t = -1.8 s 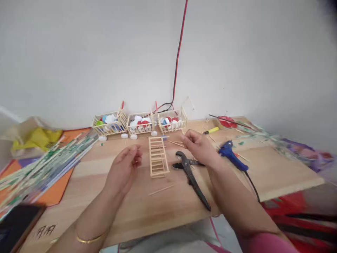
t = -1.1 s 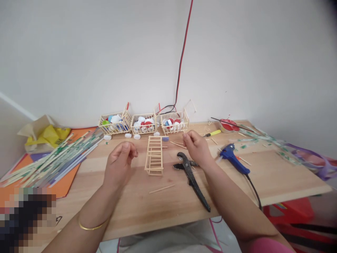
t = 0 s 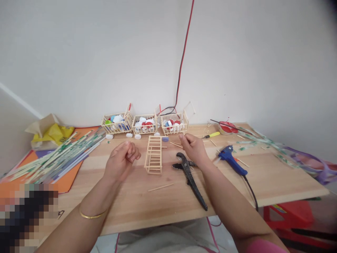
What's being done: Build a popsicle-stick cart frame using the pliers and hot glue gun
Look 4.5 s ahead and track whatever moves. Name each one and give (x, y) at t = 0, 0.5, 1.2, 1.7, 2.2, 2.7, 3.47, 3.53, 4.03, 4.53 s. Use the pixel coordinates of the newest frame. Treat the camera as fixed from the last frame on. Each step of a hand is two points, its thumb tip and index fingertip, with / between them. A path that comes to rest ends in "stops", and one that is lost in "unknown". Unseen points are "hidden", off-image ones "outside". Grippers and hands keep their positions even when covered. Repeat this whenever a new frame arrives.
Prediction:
thin wooden stick: (161, 187) (161, 187) (161, 187) (161, 187) (161, 187) (161, 188) (191, 176) (193, 174) (205, 153) hidden
left hand: (131, 141)/(128, 155) (136, 149)/(135, 147) (129, 141)/(125, 160) (130, 145)/(131, 157) (136, 145)/(132, 142) (128, 141)/(126, 146) (123, 141)/(125, 147) (125, 141)/(125, 145) (134, 144)/(133, 142) (128, 140)/(129, 144)
right hand: (181, 136)/(186, 147) (181, 137)/(182, 140) (179, 137)/(181, 143) (179, 138)/(182, 145) (194, 133)/(194, 140) (167, 188)/(168, 191) (191, 178)/(189, 179) (193, 176)/(190, 177) (204, 155)/(202, 155) unknown

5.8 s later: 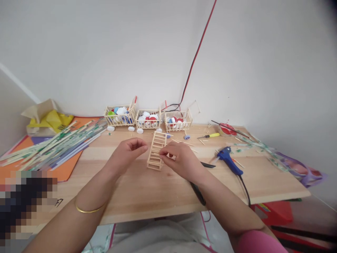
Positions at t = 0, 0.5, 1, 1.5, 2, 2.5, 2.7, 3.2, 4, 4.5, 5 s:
thin wooden stick: (185, 144) (185, 144) (185, 144) (185, 144) (185, 144) (186, 142) (192, 146) (174, 176) (160, 185) (162, 184) (164, 180)
short wooden stick piece: (160, 154) (156, 154) (167, 146) (158, 154) hidden hidden hidden hidden hidden hidden hidden
left hand: (149, 147)/(146, 149) (153, 151)/(146, 153) (155, 153)/(145, 154) (155, 153)/(145, 154) (143, 140)/(143, 148) (136, 139)/(137, 140) (152, 152)/(154, 146) (174, 166)/(168, 175) (168, 172)/(162, 179) (169, 173)/(164, 180) (169, 176)/(161, 189)
right hand: (162, 155)/(160, 158) (158, 155)/(157, 157) (170, 152)/(167, 151) (162, 155)/(161, 156) (191, 143)/(187, 142) (189, 143)/(187, 145) (190, 154)/(189, 156) (176, 182)/(170, 173) (167, 186)/(169, 179) (168, 188)/(170, 180) (170, 191)/(171, 186)

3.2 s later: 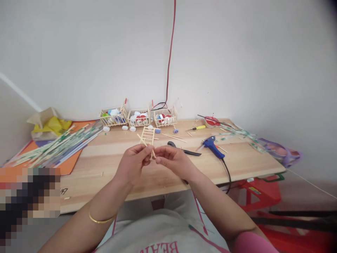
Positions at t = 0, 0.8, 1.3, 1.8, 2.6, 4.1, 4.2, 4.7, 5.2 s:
black cutting pliers: (178, 150) (178, 150) (178, 150) (178, 150) (178, 150) (178, 150) (178, 150) (178, 150) (181, 158)
thin wooden stick: (146, 145) (129, 150) (131, 150) (137, 150) (156, 152) (168, 154) (169, 153) (165, 157) (170, 156)
left hand: (155, 148)/(151, 156) (149, 152)/(146, 158) (151, 152)/(148, 159) (152, 157)/(146, 168) (150, 166)/(149, 164) (166, 157)/(166, 160) (166, 158)/(167, 161) (161, 164)/(162, 166) (167, 163)/(166, 169)
right hand: (157, 160)/(155, 155) (150, 163)/(153, 159) (151, 165)/(153, 160) (153, 167)/(154, 164) (163, 151)/(165, 154) (164, 164)/(166, 161) (165, 166)/(167, 161) (201, 152)/(202, 153) (176, 167)/(184, 151)

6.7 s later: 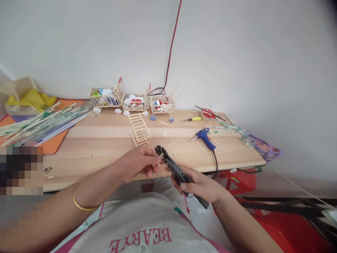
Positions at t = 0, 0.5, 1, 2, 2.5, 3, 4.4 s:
black cutting pliers: (175, 169) (175, 168) (175, 168) (172, 162) (171, 160) (172, 158) (170, 151)
left hand: (165, 161)/(163, 165) (163, 160)/(161, 165) (163, 160)/(161, 166) (164, 156)/(162, 158) (161, 157)/(161, 157) (161, 156)/(161, 157) (162, 151)/(162, 154)
right hand: (181, 186)/(171, 178) (178, 184)/(171, 178) (175, 185)/(169, 179) (166, 168)/(176, 174) (168, 165)/(178, 175) (170, 166)/(181, 173) (168, 160)/(180, 168)

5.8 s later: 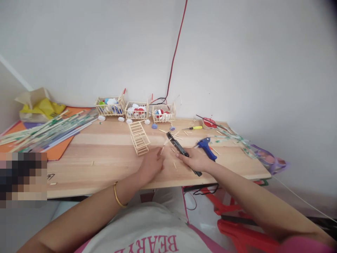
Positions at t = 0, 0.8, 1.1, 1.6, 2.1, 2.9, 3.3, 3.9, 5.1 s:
black cutting pliers: (179, 147) (177, 156) (177, 156) (177, 155) (176, 144) (184, 162) stops
short cut wooden stick: hidden hidden hidden hidden hidden (163, 129) (164, 143) (162, 143) (150, 130)
left hand: (164, 157)/(165, 154) (166, 150)/(166, 156) (166, 150)/(166, 156) (165, 150)/(165, 155) (164, 156)/(165, 159) (161, 150)/(163, 154) (166, 147)/(166, 150) (167, 150)/(166, 152) (138, 138)/(140, 140)
right hand: (176, 154)/(180, 158) (177, 164)/(179, 167) (176, 164)/(177, 165) (175, 162)/(180, 165) (175, 147)/(183, 145) (163, 130)/(161, 128) (164, 141)/(163, 137) (162, 152)/(160, 138) (157, 133)/(153, 132)

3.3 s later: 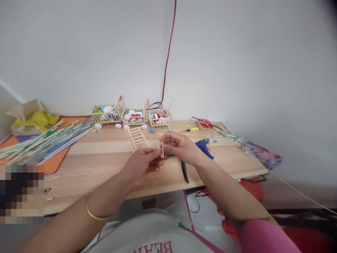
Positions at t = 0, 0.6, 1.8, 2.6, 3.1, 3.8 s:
short cut wooden stick: (163, 148) (160, 148) (148, 135) (144, 142) (142, 144) (147, 143)
left hand: (164, 152)/(165, 155) (166, 155)/(165, 157) (136, 145)/(138, 147) (133, 143)/(130, 151) (140, 146)/(134, 153) (142, 147)/(136, 152)
right hand: (163, 147)/(161, 143) (161, 157)/(159, 143) (155, 138)/(151, 137) (149, 143)/(147, 143) (147, 144)/(145, 145) (149, 141)/(149, 147)

